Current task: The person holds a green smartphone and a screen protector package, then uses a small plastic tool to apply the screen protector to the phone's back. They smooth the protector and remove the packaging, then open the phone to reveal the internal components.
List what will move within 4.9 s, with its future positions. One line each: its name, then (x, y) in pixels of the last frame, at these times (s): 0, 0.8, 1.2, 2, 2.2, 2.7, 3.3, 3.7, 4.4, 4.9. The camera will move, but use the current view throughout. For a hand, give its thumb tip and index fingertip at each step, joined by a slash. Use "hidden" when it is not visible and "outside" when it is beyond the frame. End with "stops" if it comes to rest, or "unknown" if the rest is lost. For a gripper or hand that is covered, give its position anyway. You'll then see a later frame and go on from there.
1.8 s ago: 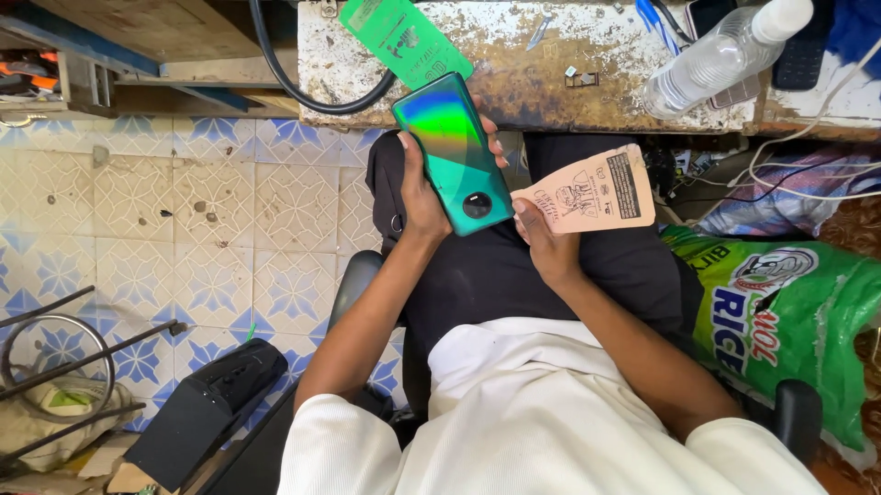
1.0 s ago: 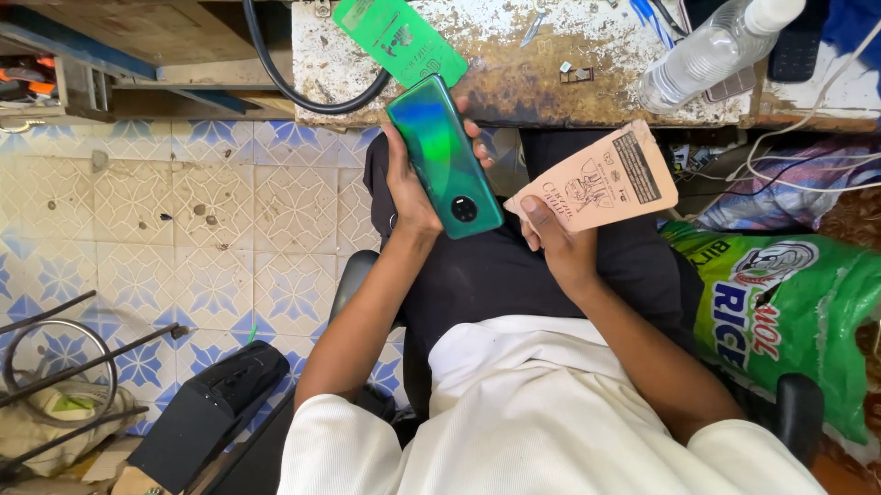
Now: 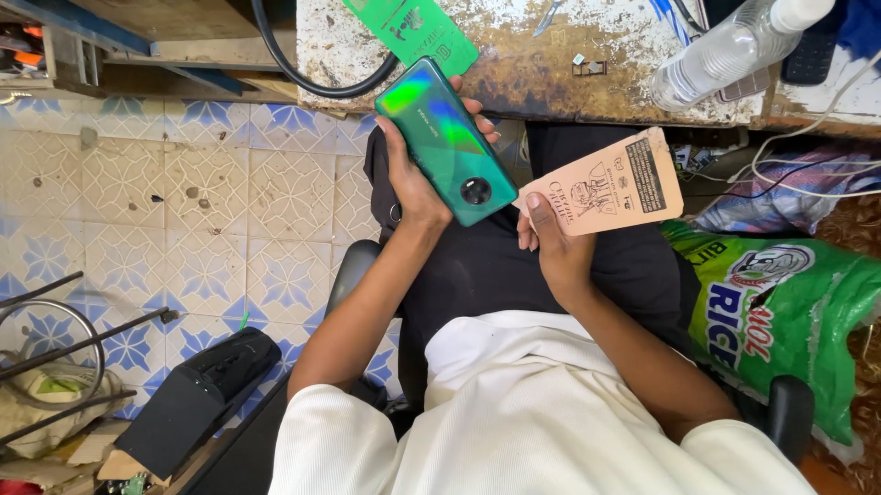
green smartphone: (446, 142) (449, 146) (454, 158) (461, 167) (463, 171) (477, 179) (479, 181) (492, 192) (480, 183) (477, 190)
peach screen protector card: (606, 186) (590, 169) (589, 189) (581, 200) (575, 197) (577, 185) (573, 202) (568, 181) (602, 188) (606, 206)
left hand: (381, 120)/(459, 80) (387, 110)/(435, 56) (391, 113)/(449, 76) (399, 122)/(455, 86) (404, 126)/(457, 88) (426, 138)/(480, 94) (426, 132)/(475, 94) (445, 145)/(496, 110) (423, 132)/(466, 97) (456, 147)/(472, 116)
right hand: (535, 196)/(524, 226) (523, 201)/(536, 225) (519, 210)/(521, 200) (524, 207)/(521, 205) (525, 205)/(529, 185) (530, 191)/(565, 160) (526, 201)/(550, 170) (534, 189)/(560, 156) (529, 198)/(566, 167) (523, 214)/(571, 182)

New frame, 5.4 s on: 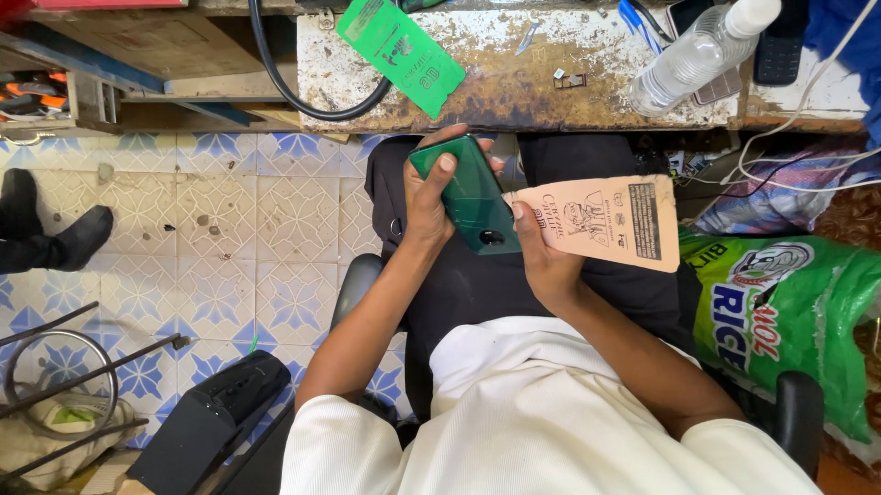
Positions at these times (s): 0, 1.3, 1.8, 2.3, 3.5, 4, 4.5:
green smartphone: (468, 194) (490, 227) (487, 232) (487, 233) (444, 179) stops
peach screen protector card: (600, 220) (567, 174) (552, 188) (548, 180) (536, 136) stops
left hand: (452, 158)/(463, 128) (535, 193)/(517, 209) (531, 194)/(521, 206) (526, 197)/(524, 198) (396, 126)/(420, 130) (399, 131)/(409, 121) (408, 133)/(418, 129)
right hand: (517, 213)/(558, 185) (514, 176)/(517, 181) (508, 175)/(513, 185) (505, 175)/(511, 185) (487, 188)/(490, 199) (484, 184)/(490, 195) (486, 173)/(495, 186)

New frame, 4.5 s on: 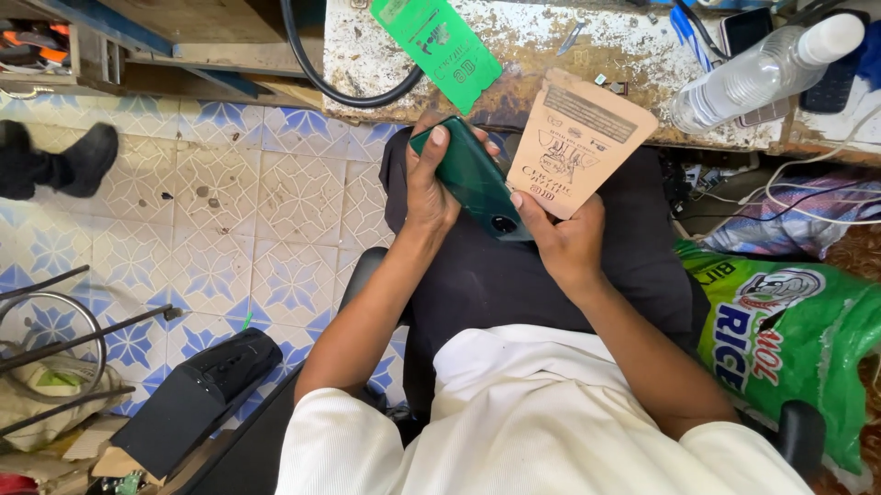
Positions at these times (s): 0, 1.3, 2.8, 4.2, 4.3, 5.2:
green smartphone: (472, 180) (485, 182) (496, 198) (539, 221) (533, 217) (526, 194)
peach screen protector card: (577, 143) (601, 160) (651, 164) (804, 147) (768, 145) (606, 141)
left hand: (444, 130)/(454, 127) (474, 159)/(474, 149) (465, 139)/(487, 136) (542, 215)/(576, 214) (531, 203)/(568, 205) (509, 144)/(534, 174)
right hand: (524, 182)/(530, 195) (528, 184)/(557, 165) (542, 188)/(549, 171) (666, 159)/(625, 169) (633, 166)/(617, 175) (558, 182)/(563, 177)

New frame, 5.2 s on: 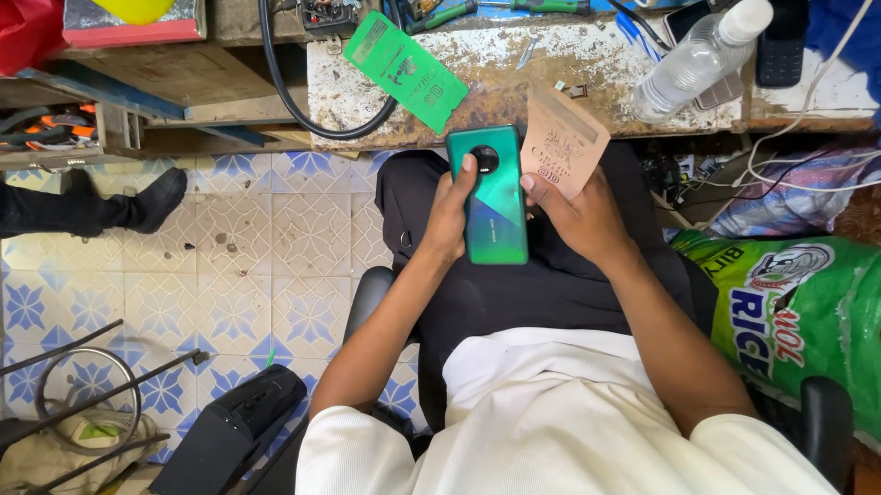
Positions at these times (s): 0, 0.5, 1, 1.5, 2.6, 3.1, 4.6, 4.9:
green smartphone: (490, 195) (494, 202) (484, 195) (469, 187) (469, 191) (468, 191) (433, 200) (428, 202)
peach screen protector card: (560, 139) (576, 111) (574, 152) (591, 169) (575, 180) (563, 181) (540, 335) (503, 351)
left hand: (466, 152)/(497, 177) (471, 145)/(497, 178) (446, 147)/(481, 169) (423, 147)/(459, 158) (421, 157)/(465, 165) (424, 157)/(465, 167) (392, 179)/(444, 161) (387, 183)/(437, 167)
right hand: (522, 182)/(528, 177) (525, 181)/(534, 188) (517, 181)/(525, 154) (520, 181)/(517, 213) (513, 190)/(539, 164) (508, 187)/(522, 187) (487, 260)/(489, 252) (483, 275)/(481, 266)

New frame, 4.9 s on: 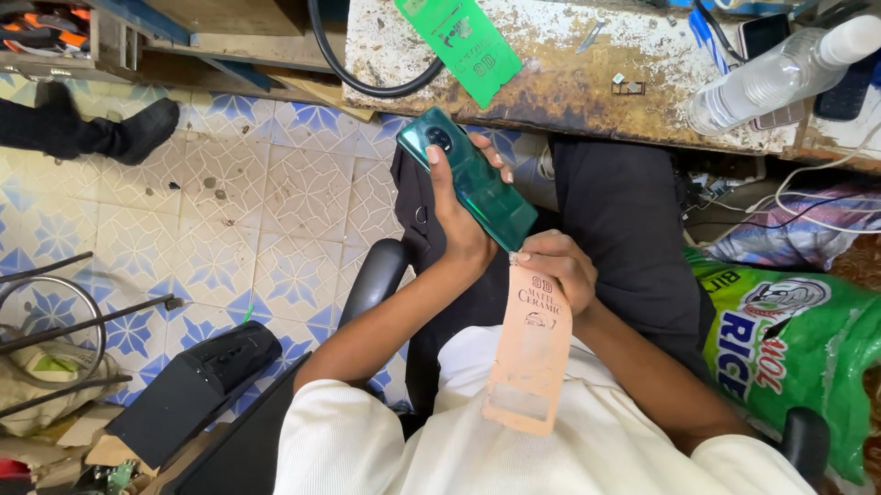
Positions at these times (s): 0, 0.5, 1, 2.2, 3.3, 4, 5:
green smartphone: (468, 179) (470, 181) (470, 181) (520, 194) (523, 194) (512, 173) (505, 166)
peach screen protector card: (530, 346) (553, 348) (552, 342) (704, 225) (702, 214) (558, 34) (535, 33)
small metal blade: (592, 36) (592, 36) (592, 36) (592, 36) (592, 36) (592, 36) (595, 59)
left hand: (429, 151)/(483, 143) (420, 151)/(486, 142) (419, 153)/(486, 143) (512, 168)/(534, 176) (525, 168)/(516, 191) (504, 141)/(515, 153) (495, 133)/(511, 138)
right hand: (520, 265)/(517, 256) (517, 272)/(520, 256) (517, 267)/(521, 252) (573, 209)/(571, 212) (572, 207)/(601, 181) (574, 102)/(562, 107) (604, 54)/(604, 54)

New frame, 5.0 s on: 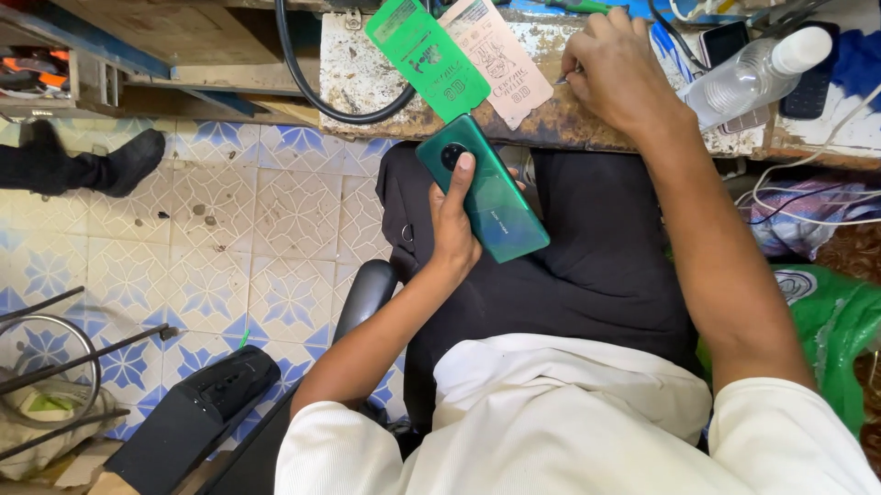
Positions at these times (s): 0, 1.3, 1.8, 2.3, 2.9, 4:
green smartphone: (483, 190) (476, 203) (477, 213) (481, 217) (487, 209) (508, 207)
small metal blade: (564, 77) (523, 210) (513, 227) (511, 231) (523, 207) (548, 207)
left hand: (469, 159)/(487, 162) (461, 172)/(497, 184) (460, 179)/(494, 194) (467, 183)/(502, 199) (487, 175)/(484, 198) (528, 171)/(517, 200)
right hand: (573, 72)/(573, 72) (537, 214)/(531, 204) (524, 235)/(516, 224) (521, 237)/(505, 230) (536, 221)/(524, 213) (559, 209)/(549, 204)

